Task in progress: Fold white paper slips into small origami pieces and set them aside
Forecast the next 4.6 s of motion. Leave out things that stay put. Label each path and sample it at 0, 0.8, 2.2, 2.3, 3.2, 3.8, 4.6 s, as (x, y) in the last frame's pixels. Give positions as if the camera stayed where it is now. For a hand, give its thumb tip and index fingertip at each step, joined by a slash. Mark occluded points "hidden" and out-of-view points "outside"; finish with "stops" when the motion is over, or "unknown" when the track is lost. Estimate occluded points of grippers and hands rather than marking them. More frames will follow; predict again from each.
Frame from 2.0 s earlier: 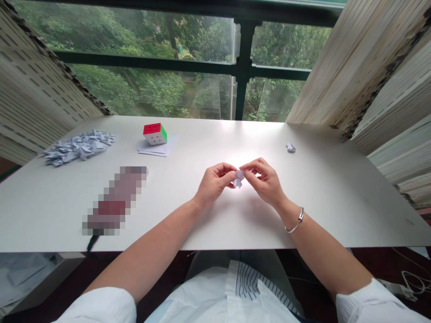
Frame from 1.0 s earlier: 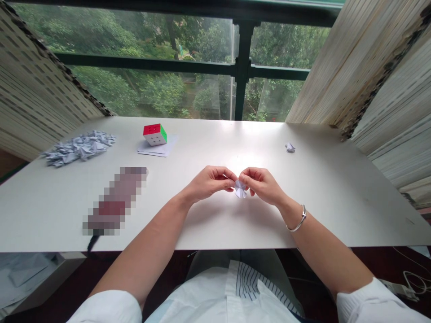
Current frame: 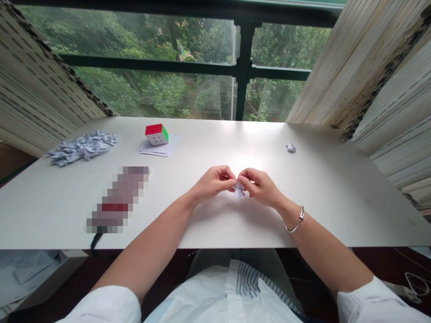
small white origami piece: (239, 188) (239, 184) (240, 178) (239, 180) (238, 180) (240, 176) (240, 175)
left hand: (240, 184)/(234, 183) (241, 178)/(233, 175) (237, 178)/(241, 173) (237, 177)/(240, 175) (235, 178)/(239, 174) (238, 179)/(238, 174) (239, 175)/(236, 165)
right hand: (239, 179)/(240, 185) (239, 176)/(239, 180) (242, 179)/(243, 178) (242, 179)/(243, 178) (242, 181)/(241, 178) (246, 179)/(243, 174) (245, 174)/(248, 167)

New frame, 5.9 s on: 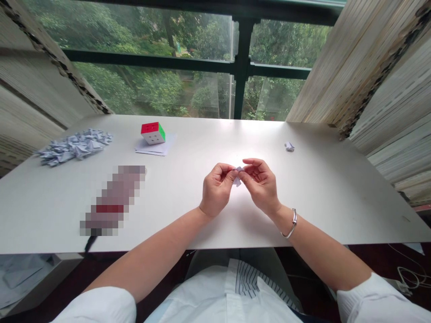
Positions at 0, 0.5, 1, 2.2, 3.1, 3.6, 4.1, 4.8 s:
left hand: (238, 172)/(235, 172) (240, 173)/(237, 174) (237, 170)/(237, 159) (233, 171)/(236, 157) (238, 175)/(239, 162) (237, 172)/(239, 164) (237, 172)/(238, 168) (231, 164)/(231, 166)
right hand: (240, 174)/(244, 163) (242, 172)/(248, 162) (248, 175)/(242, 174) (244, 175)/(238, 171) (244, 171)/(243, 169) (243, 172)/(240, 169) (242, 176)/(238, 173) (235, 180)/(235, 177)

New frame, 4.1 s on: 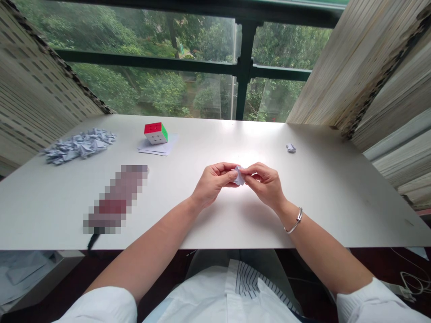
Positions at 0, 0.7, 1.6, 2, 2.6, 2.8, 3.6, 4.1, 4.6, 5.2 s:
left hand: (239, 173)/(240, 169) (233, 165)/(233, 167) (240, 173)/(238, 169) (240, 172)/(236, 169) (240, 171)/(237, 173) (239, 171)/(236, 174) (236, 169)/(234, 167) (239, 173)/(236, 168) (240, 173)/(238, 167) (241, 177)/(238, 165)
right hand: (244, 177)/(240, 174) (237, 181)/(237, 178) (239, 177)/(240, 181) (239, 176)/(242, 180) (239, 176)/(242, 173) (239, 177)/(242, 174) (238, 185)/(234, 182) (240, 182)/(236, 181) (237, 179)/(239, 182) (241, 174)/(244, 176)

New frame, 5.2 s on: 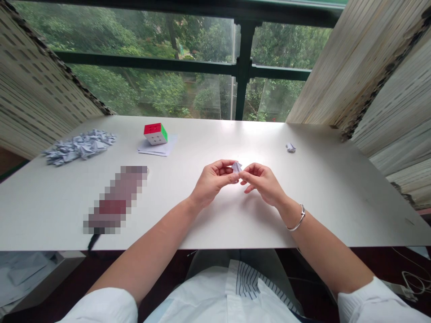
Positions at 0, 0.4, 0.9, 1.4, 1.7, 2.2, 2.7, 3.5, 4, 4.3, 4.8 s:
left hand: (240, 177)/(238, 165) (240, 177)/(237, 165) (239, 174)/(233, 164) (241, 177)/(237, 173) (240, 174)/(235, 169) (240, 174)/(234, 171) (240, 173)/(234, 172) (240, 172)/(233, 162) (233, 166)/(233, 169) (234, 167)/(233, 169) (230, 163)/(234, 163)

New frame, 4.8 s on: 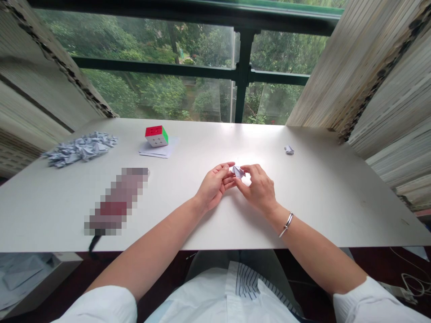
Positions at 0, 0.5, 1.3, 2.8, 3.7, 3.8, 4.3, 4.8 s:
small white origami piece: (238, 172) (240, 171) (251, 163) (297, 150) stops
left hand: (230, 165)/(234, 165) (226, 166)/(229, 163) (228, 166)/(228, 163) (227, 169)/(227, 167) (145, 147)/(141, 146) (141, 148)/(136, 146) unknown
right hand: (237, 178)/(241, 170) (238, 177)/(243, 168) (249, 168)/(254, 162) (299, 148)/(301, 150) (234, 164)/(235, 167) (229, 166)/(230, 169) (214, 171)/(214, 174) (215, 170)/(215, 173)

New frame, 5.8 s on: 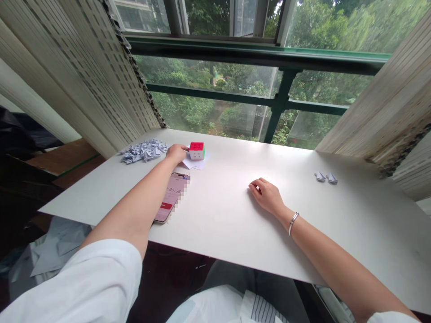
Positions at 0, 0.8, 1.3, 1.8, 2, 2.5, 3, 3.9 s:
white paper slip: (192, 161) (178, 142) (251, 161) (270, 183) (271, 183) (273, 189) (276, 197) (274, 197)
left hand: (187, 155)/(188, 150) (177, 146)/(174, 139) (249, 166)/(241, 154) (261, 177)/(258, 177) (262, 179)/(259, 179) (264, 180)/(262, 179) (270, 190)/(271, 183) (275, 187)/(270, 180)
right hand: (252, 186)/(251, 189) (252, 186)/(251, 189) (274, 169)/(265, 174) (280, 184)/(279, 188) (281, 186)/(278, 188) (288, 192)/(281, 187) (279, 190)/(275, 193) (282, 188)/(278, 188)

